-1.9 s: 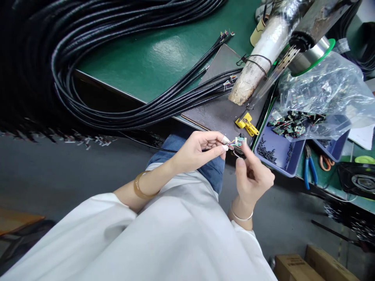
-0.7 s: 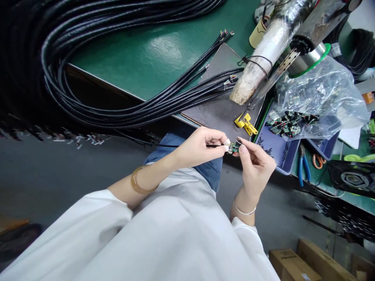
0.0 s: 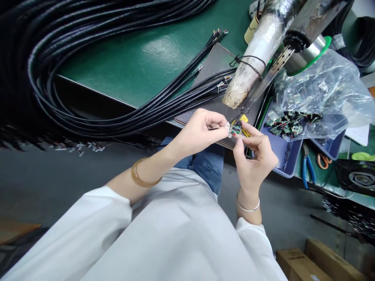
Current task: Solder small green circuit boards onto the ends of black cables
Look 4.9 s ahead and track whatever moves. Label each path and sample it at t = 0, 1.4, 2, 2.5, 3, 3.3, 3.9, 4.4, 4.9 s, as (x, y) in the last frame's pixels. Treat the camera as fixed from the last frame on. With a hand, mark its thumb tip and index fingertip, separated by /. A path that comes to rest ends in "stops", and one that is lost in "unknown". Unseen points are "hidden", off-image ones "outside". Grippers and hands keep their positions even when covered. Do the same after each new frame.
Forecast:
small green circuit board: (236, 130) (235, 127) (238, 127) (235, 130) (236, 140) (235, 139) (229, 140) (234, 130) (238, 127)
black cable with stripped wires: (212, 127) (213, 123) (213, 122) (212, 126) (205, 143) (204, 144) (205, 142) (211, 132) (212, 129)
left hand: (227, 133)/(225, 139) (228, 130)/(222, 136) (228, 130)/(224, 136) (226, 134)/(221, 140) (226, 146)/(223, 144) (224, 146)/(222, 147) (223, 143)/(219, 148) (227, 133)/(224, 141) (229, 130)/(227, 138)
right hand: (237, 140)/(240, 142) (237, 141)/(236, 146) (238, 138)/(238, 138) (237, 140)/(237, 143) (257, 150)/(262, 144) (231, 152)/(228, 140) (251, 150)/(256, 138) (235, 142)/(236, 143) (238, 138)/(239, 139)

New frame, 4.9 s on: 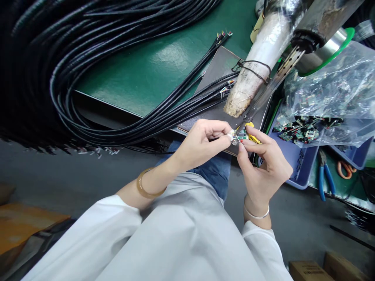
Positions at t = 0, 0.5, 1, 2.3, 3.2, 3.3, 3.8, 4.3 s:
small green circuit board: (241, 136) (239, 138) (242, 135) (238, 153) (234, 151) (234, 150) (239, 138) (242, 137)
black cable with stripped wires: (214, 138) (212, 138) (215, 136) (206, 159) (206, 157) (207, 156) (213, 140) (214, 136)
left hand: (233, 139)/(230, 148) (231, 140)/(226, 148) (234, 139)/(228, 147) (227, 158)/(227, 159) (226, 155)/(228, 156) (226, 153)/(228, 156) (233, 140)/(228, 141) (235, 139)/(229, 139)
right hand: (242, 148)/(242, 149) (240, 150)/(241, 153) (242, 149)/(244, 153) (233, 161)/(234, 159) (258, 166)/(270, 157) (249, 161)/(252, 159) (239, 149)/(240, 150) (241, 150)/(241, 154)

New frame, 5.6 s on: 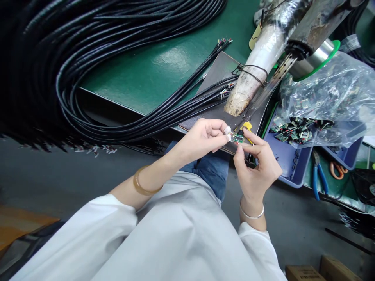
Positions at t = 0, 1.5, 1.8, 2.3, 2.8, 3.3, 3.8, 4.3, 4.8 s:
small green circuit board: (238, 137) (237, 144) (237, 140) (239, 135) (237, 136) (237, 146) (235, 149) (232, 153) (233, 154)
black cable with stripped wires: (213, 136) (207, 143) (209, 149) (211, 144) (210, 144) (209, 145) (207, 155) (206, 157) (206, 159)
left hand: (230, 140)/(227, 142) (229, 140)/(224, 144) (224, 143)/(230, 139) (224, 136)/(231, 135) (223, 137)/(229, 136) (228, 143)/(223, 147) (227, 154)/(226, 155) (224, 156)/(224, 160) (225, 159)/(224, 162)
right hand: (239, 148)/(239, 149) (233, 152)/(236, 155) (239, 150)/(240, 152) (238, 145)/(239, 146) (236, 148)/(238, 149) (233, 154)/(236, 157) (236, 159)/(233, 148) (235, 159)/(232, 150) (236, 154)/(236, 158)

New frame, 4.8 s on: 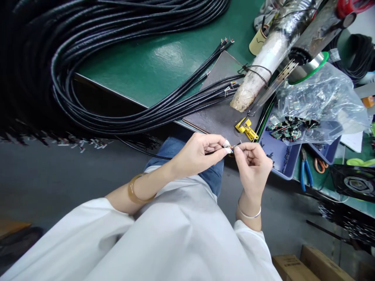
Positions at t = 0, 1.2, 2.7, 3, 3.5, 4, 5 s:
small green circuit board: (236, 148) (241, 131) (241, 133) (230, 180) (217, 160) (210, 151) (241, 132)
black cable with stripped wires: (211, 151) (219, 131) (218, 129) (216, 175) (193, 154) (182, 143) (219, 128)
yellow plastic clip: (246, 130) (246, 130) (246, 130) (246, 130) (240, 132) (239, 134) (250, 139)
left hand: (230, 152)/(228, 154) (237, 131)/(234, 134) (236, 133)/(232, 136) (223, 180)/(226, 184) (206, 162)/(207, 161) (198, 148)/(198, 148) (236, 131)/(234, 133)
right hand: (238, 148)/(238, 152) (240, 139)/(243, 141) (244, 142)/(247, 146) (259, 135)/(261, 132) (235, 143)/(243, 154) (238, 141)/(245, 150) (242, 141)/(242, 143)

